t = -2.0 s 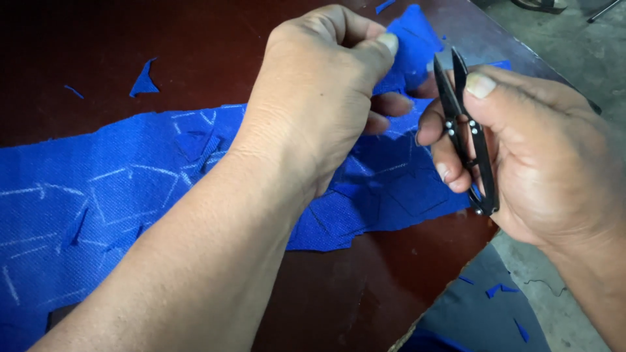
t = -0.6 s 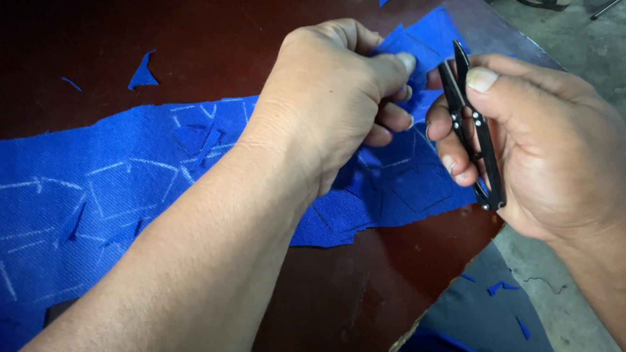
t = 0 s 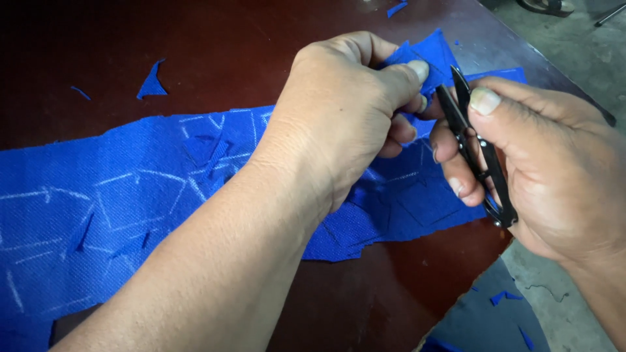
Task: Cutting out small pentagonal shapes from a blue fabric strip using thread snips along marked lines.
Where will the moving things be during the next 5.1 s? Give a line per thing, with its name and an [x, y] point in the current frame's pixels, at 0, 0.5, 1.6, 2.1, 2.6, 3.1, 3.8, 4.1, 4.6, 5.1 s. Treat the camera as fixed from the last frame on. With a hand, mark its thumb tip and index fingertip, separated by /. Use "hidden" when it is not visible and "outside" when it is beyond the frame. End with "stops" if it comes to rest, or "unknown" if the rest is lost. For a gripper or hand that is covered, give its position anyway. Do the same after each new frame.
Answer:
small blue fabric piece: [426, 62] [431, 58] [428, 49] [436, 51] [436, 54] [439, 57] [441, 54] [442, 59] [439, 69] [431, 73]
left hand: [422, 63]/[420, 78] [416, 65]/[418, 77] [436, 56]/[421, 81] [431, 63]/[428, 92] [417, 70]/[417, 95] [416, 72]/[415, 97] [420, 72]/[410, 93] [431, 73]/[418, 93] [436, 80]/[421, 106] [439, 79]/[432, 106]
right hand: [472, 95]/[437, 120] [473, 98]/[436, 115] [479, 87]/[445, 121] [484, 85]/[467, 132] [477, 88]/[483, 144] [471, 93]/[443, 124] [464, 94]/[437, 126] [466, 95]/[472, 142] [464, 92]/[476, 139] [472, 86]/[466, 122]

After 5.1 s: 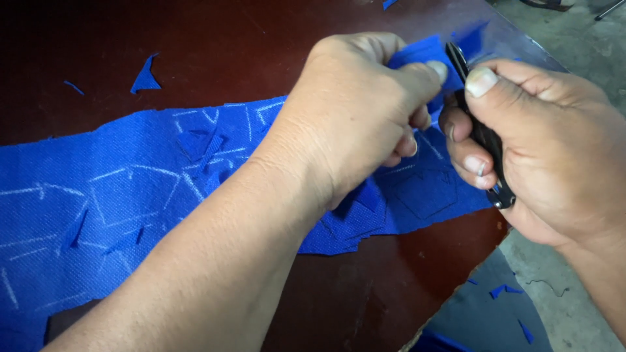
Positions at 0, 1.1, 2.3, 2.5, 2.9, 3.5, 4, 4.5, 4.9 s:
black thread snips: [480, 127] [486, 120] [477, 125] [477, 129] [479, 126] [477, 122] [476, 119] [477, 113] [490, 104]
small blue fabric piece: [426, 61] [426, 35] [420, 64] [423, 61] [439, 84] [445, 94] [448, 93] [450, 94] [439, 64]
left hand: [435, 67]/[428, 95] [435, 28]/[415, 52] [413, 54]/[403, 58] [408, 42]/[402, 56] [433, 66]/[416, 74] [441, 66]/[425, 82] [444, 59]/[431, 93] [445, 64]/[426, 95] [432, 60]/[416, 65]
right hand: [469, 74]/[463, 112] [500, 80]/[441, 92] [478, 83]/[438, 103] [466, 85]/[431, 110] [468, 80]/[446, 118] [469, 77]/[465, 114] [472, 66]/[472, 110] [474, 60]/[449, 91] [475, 66]/[461, 83]

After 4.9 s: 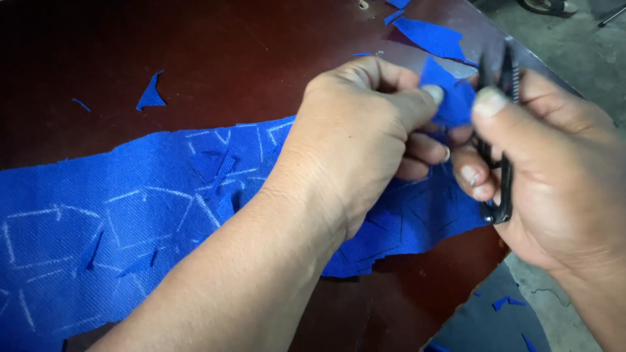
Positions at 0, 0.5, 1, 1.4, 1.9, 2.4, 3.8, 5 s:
black thread snips: [497, 132] [496, 127] [503, 134] [509, 129] [511, 125] [528, 125] [530, 122] [466, 162]
small blue fabric piece: [448, 94] [449, 101] [449, 113] [456, 109] [458, 101] [479, 75] [484, 60] [428, 68]
left hand: [440, 90]/[425, 95] [458, 95]/[444, 99] [368, 27]/[373, 43] [319, 52]/[326, 60] [330, 70]/[339, 73] [381, 113]/[387, 126] [443, 84]/[433, 82] [421, 60]/[404, 100]
right hand: [483, 96]/[468, 110] [450, 118]/[458, 100] [460, 127]/[470, 108] [469, 126]/[473, 103] [474, 120]/[479, 97] [480, 96]/[492, 105] [498, 67]/[500, 81] [463, 113]/[433, 127]

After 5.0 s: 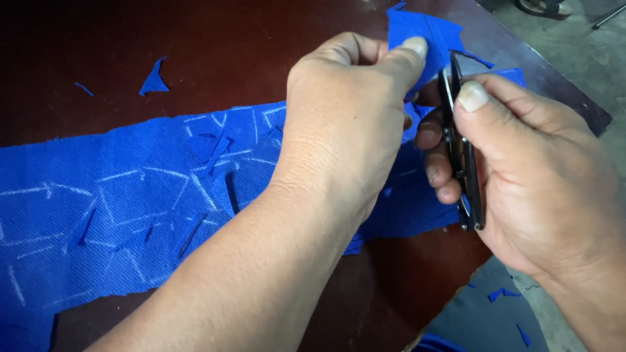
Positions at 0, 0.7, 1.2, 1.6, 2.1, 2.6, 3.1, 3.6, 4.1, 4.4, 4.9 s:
black thread snips: [462, 142] [468, 145] [460, 144] [462, 145] [467, 146] stops
small blue fabric piece: [424, 43] [411, 59] [406, 48] [414, 50] [414, 63] [411, 63] [410, 61] [408, 57] [411, 53] [414, 56] [414, 57]
left hand: [418, 36]/[401, 75] [414, 60]/[401, 77] [410, 44]/[400, 71] [418, 48]/[408, 79] [416, 64]/[407, 85] [414, 65]/[400, 83] [412, 66]/[402, 82] [414, 61]/[404, 77] [415, 61]/[412, 73] [422, 67]/[415, 79] [423, 66]/[413, 77]
right hand: [459, 92]/[429, 107] [474, 97]/[435, 110] [460, 98]/[427, 119] [460, 95]/[435, 134] [475, 95]/[439, 122] [475, 98]/[426, 114] [475, 98]/[427, 115] [472, 101]/[428, 117] [464, 94]/[421, 114] [463, 97]/[420, 115] [457, 99]/[423, 117]

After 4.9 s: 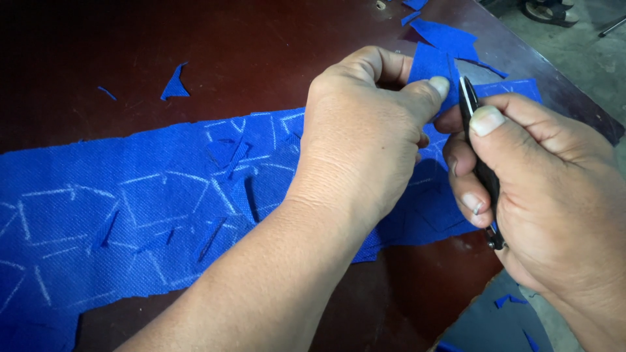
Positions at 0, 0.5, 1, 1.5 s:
small blue fabric piece: [434, 71] [425, 68] stops
left hand: [443, 80]/[433, 91] [429, 68]/[422, 80] stops
right hand: [474, 112]/[439, 128] [499, 105]/[476, 93] [484, 108]/[436, 116] [491, 106]/[440, 116]

